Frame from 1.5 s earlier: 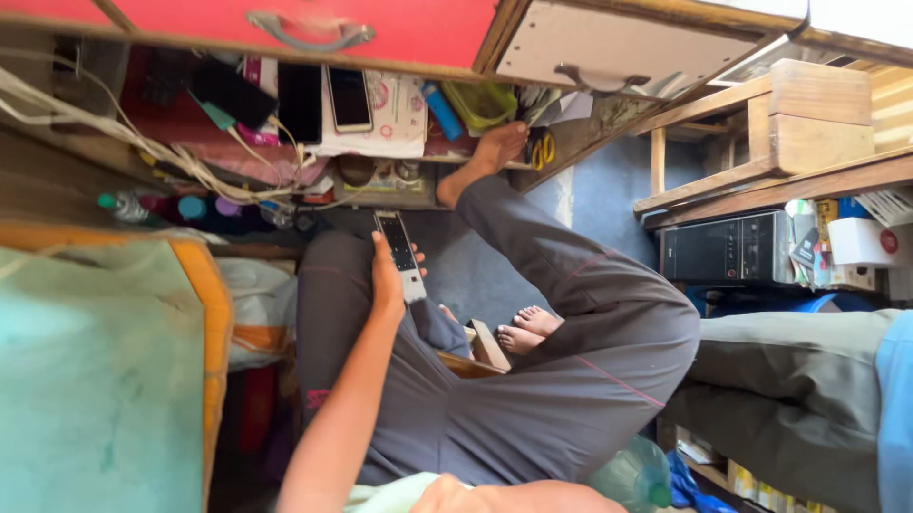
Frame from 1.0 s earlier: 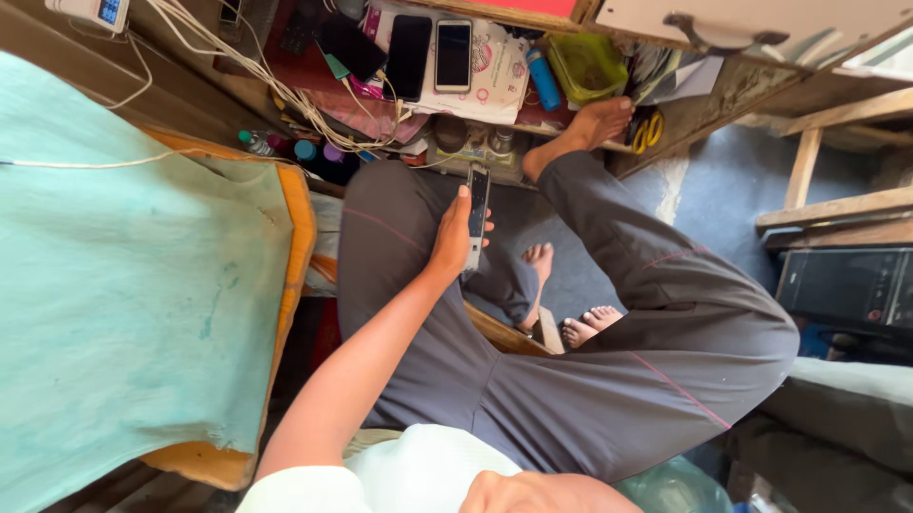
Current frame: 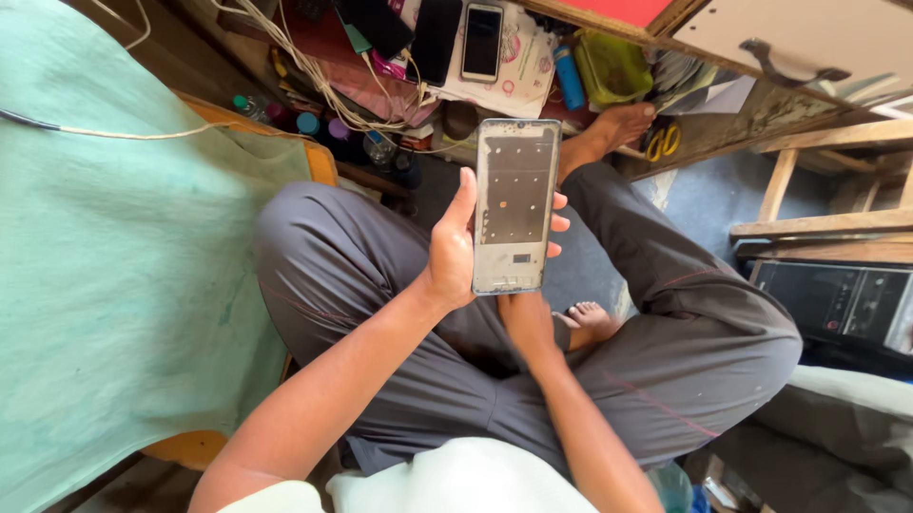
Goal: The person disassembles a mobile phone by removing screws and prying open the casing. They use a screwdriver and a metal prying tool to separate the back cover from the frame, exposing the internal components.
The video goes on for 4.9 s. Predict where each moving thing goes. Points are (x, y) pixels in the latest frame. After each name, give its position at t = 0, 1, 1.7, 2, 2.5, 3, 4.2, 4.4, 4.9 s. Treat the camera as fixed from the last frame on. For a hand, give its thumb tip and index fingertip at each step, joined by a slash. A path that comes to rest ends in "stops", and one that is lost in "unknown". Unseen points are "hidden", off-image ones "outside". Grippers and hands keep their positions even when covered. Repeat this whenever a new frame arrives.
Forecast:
silver and black phone frame: (514, 208) (486, 213) (466, 284) stops
black metal tweezers: (610, 245) (577, 252) (538, 231) (559, 242) (557, 249) (553, 252) (546, 246) (544, 245) (550, 252)
left hand: (462, 172)/(544, 178) (444, 174)/(515, 179) (457, 229)/(513, 235) (451, 228)/(514, 212) (455, 232)/(515, 215) stops
right hand: (508, 267)/(522, 260) (559, 243)/(561, 230) (525, 231)/(526, 211) (538, 233)/(545, 221) (525, 232)/(540, 222) (521, 236)/(533, 227) (515, 233)/(525, 225) (514, 233)/(523, 224) (521, 238)/(533, 232)

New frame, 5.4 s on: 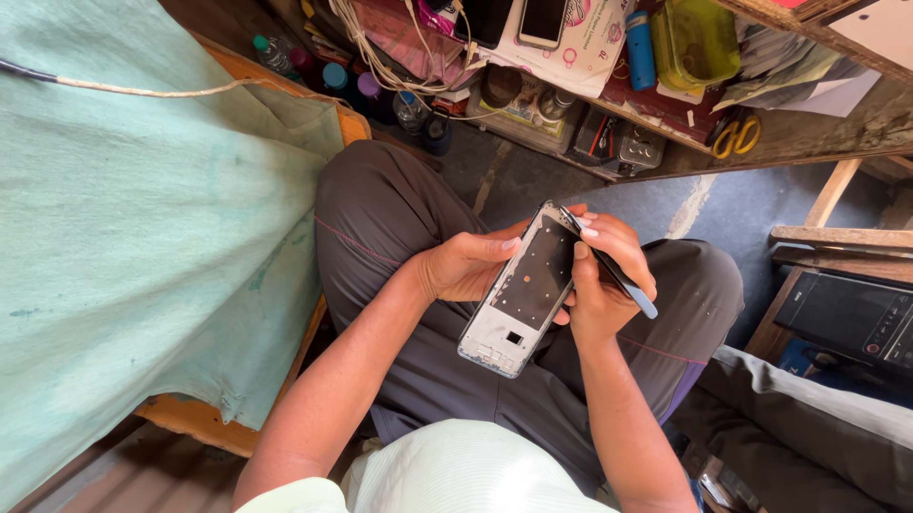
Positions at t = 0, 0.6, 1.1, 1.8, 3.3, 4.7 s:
silver and black phone frame: (522, 288) (523, 288) (526, 286) (519, 287) (512, 249) (519, 275)
black metal tweezers: (611, 265) (615, 261) (612, 256) (620, 265) (670, 235) (664, 187)
left hand: (521, 242)/(575, 217) (519, 239)/(575, 213) (519, 240)/(576, 209) (511, 225)/(577, 227) (488, 202)/(557, 217) (494, 235)/(571, 196)
right hand: (578, 240)/(586, 234) (584, 241)/(593, 231) (581, 237)/(593, 225) (584, 237)/(601, 229) (655, 227)/(670, 211) (614, 216)/(695, 172)

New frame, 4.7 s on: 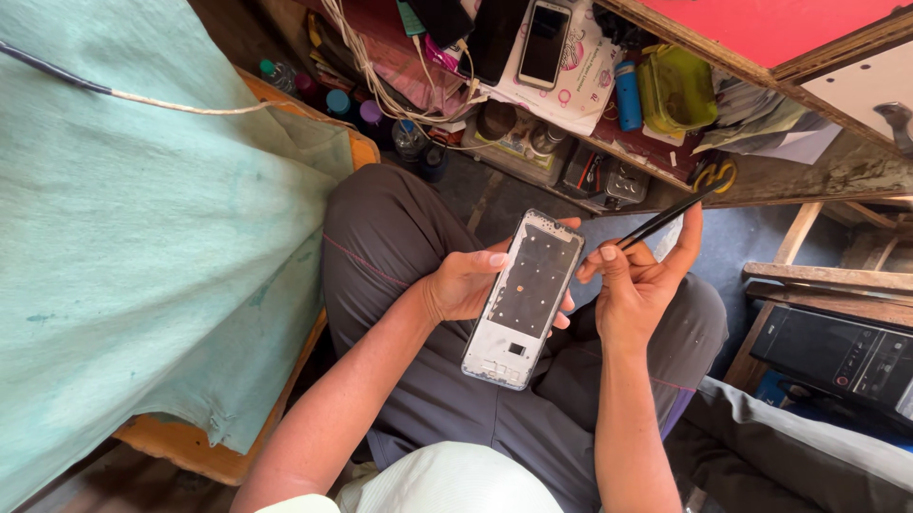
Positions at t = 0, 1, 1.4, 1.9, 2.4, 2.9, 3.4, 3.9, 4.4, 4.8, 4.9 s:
silver and black phone frame: (524, 299) (523, 313) (525, 308) (529, 277) (526, 262) stops
black metal tweezers: (658, 221) (693, 265) (682, 276) (629, 363) (523, 339) (521, 330) (521, 328) (521, 327) (519, 331) (524, 323) (523, 324)
left hand: (503, 259)/(572, 227) (495, 280)/(577, 237) (497, 274)/(576, 233) (508, 228)/(567, 231) (507, 218)/(556, 250) stops
right hand: (611, 247)/(685, 208) (629, 249)/(626, 242) (630, 256)/(621, 246) (577, 323)/(583, 312) (487, 328)/(497, 318) (488, 324)/(495, 313) (490, 315)/(494, 307) (492, 321)/(494, 311) (490, 327)/(493, 318) (491, 314)/(495, 306) (491, 314)/(495, 306)

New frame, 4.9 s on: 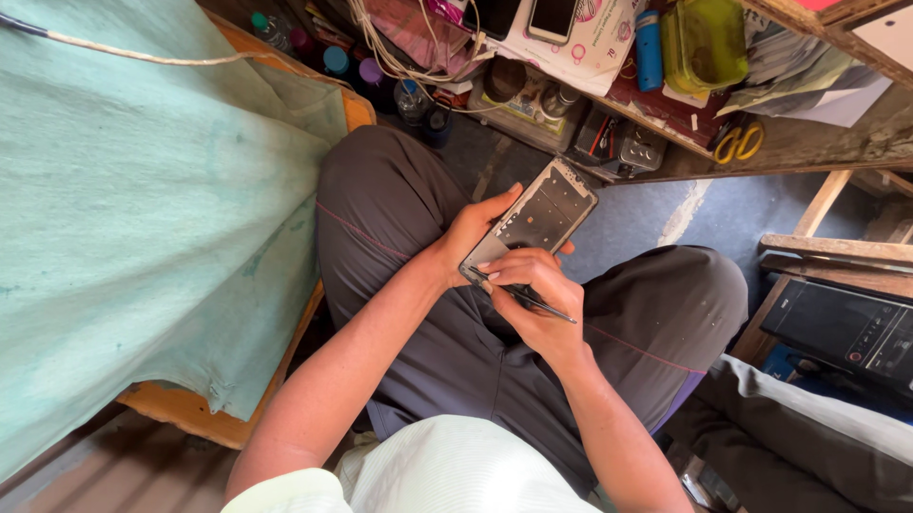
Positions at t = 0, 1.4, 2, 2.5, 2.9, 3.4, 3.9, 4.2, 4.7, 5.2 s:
silver and black phone frame: (529, 232) (519, 258) (529, 278) (528, 276) (528, 277) (529, 276) (527, 279) stops
black metal tweezers: (525, 296) (621, 261) (635, 266) (641, 273) (642, 274) (638, 271) (627, 263) stops
left hand: (517, 184)/(564, 220) (523, 197)/(568, 249) (532, 225)/(580, 235) (531, 223)/(585, 216) (532, 223)/(586, 219) (533, 223)/(587, 215) (532, 221)/(580, 234) (530, 222)/(582, 220) (534, 225)/(576, 253) (532, 227)/(576, 249)
right hand: (492, 286)/(497, 278) (594, 236)/(603, 226) (613, 239)/(624, 231) (619, 245)/(627, 240) (621, 246)/(627, 241) (615, 241)/(621, 236) (595, 236)/(609, 225) (600, 234)/(612, 228) (592, 235)/(608, 226) (583, 238)/(601, 229)

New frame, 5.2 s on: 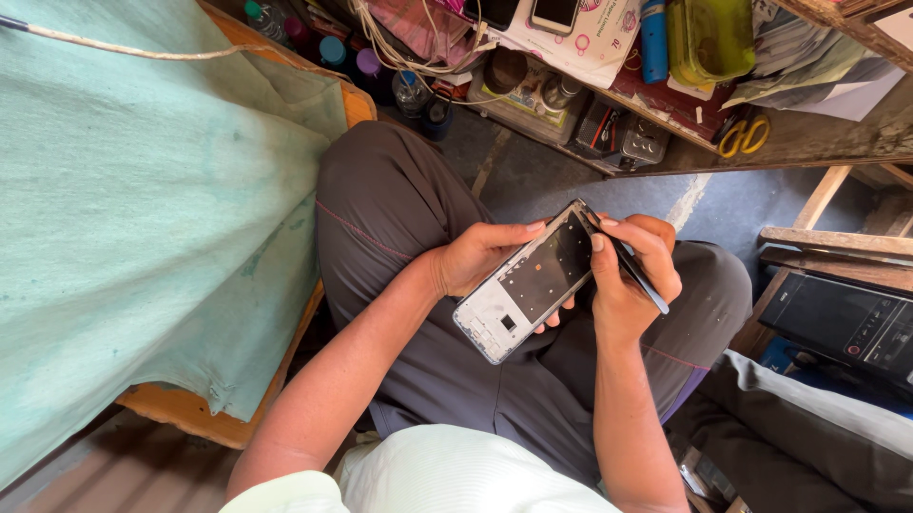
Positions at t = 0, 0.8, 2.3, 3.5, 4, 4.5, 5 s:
silver and black phone frame: (529, 281) (535, 274) (531, 258) (532, 243) (535, 237) (529, 231) (532, 229)
black metal tweezers: (628, 261) (645, 260) (527, 297) (594, 337) (569, 326) (567, 321) (562, 330)
left hand: (538, 224)/(582, 246) (537, 217)/(586, 223) (542, 206)/(538, 236) (533, 193)/(574, 228) (535, 197)/(571, 205) (529, 193)/(565, 194) (532, 194)/(567, 195)
right hand: (589, 235)/(608, 226) (616, 230)/(637, 231) (485, 295)/(496, 278) (552, 325)/(574, 313) (528, 322)/(555, 313) (534, 315)/(555, 307) (525, 323)/(550, 316)

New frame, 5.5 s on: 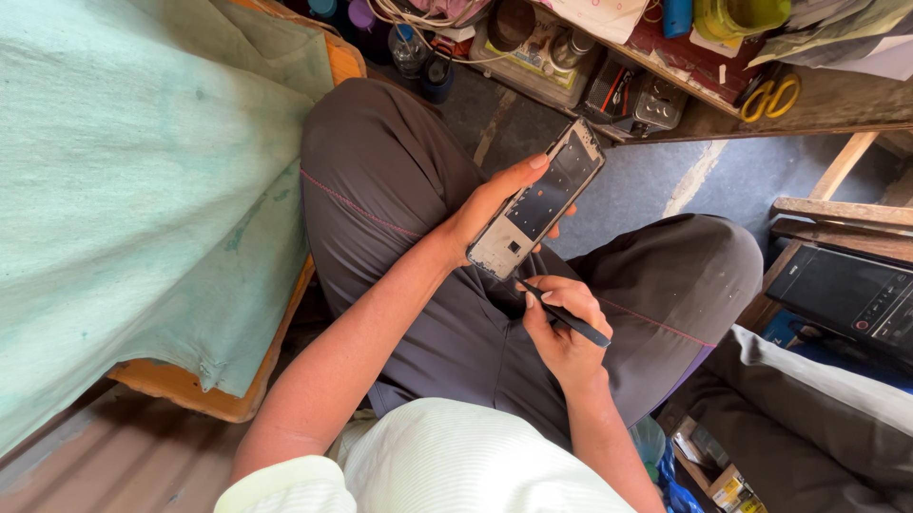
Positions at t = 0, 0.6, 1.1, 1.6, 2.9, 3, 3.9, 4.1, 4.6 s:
black metal tweezers: (565, 313) (573, 296) (567, 302) (561, 311) (570, 311) (567, 309) (570, 291) stops

